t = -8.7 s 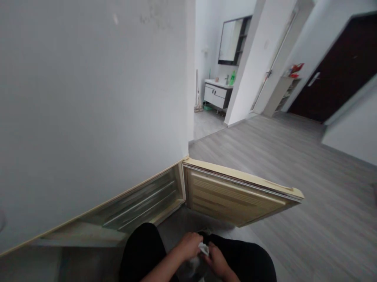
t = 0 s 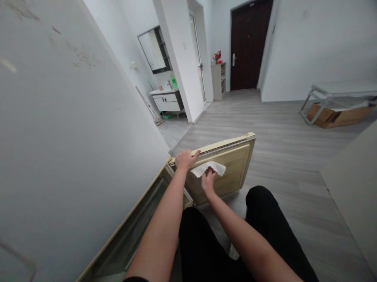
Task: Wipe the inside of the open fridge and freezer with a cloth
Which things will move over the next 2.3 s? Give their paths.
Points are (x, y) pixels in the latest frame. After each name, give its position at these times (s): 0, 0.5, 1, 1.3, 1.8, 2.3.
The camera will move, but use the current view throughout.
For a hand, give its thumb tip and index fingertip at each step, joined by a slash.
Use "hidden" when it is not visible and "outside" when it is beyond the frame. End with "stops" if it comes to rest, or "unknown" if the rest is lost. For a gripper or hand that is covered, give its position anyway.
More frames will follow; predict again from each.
white cleaning cloth: (209, 168) (206, 170) (203, 173) (200, 174) (242, 163) (241, 164)

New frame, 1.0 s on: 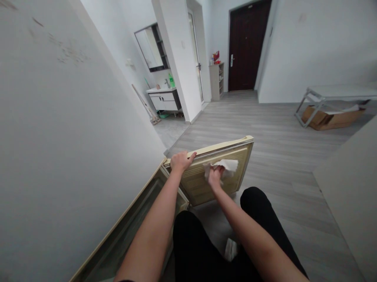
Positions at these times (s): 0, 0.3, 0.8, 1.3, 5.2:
white cleaning cloth: (198, 174) (196, 176) (238, 165) (236, 165) (217, 166)

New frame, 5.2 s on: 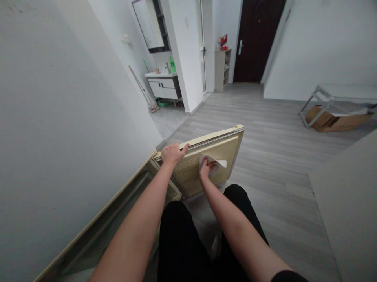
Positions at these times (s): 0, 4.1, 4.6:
white cleaning cloth: (212, 163) (203, 187) (197, 186)
cream freezer door: (203, 161) (213, 155) (213, 156)
right hand: (199, 162)/(209, 164) (207, 178)/(197, 178) unknown

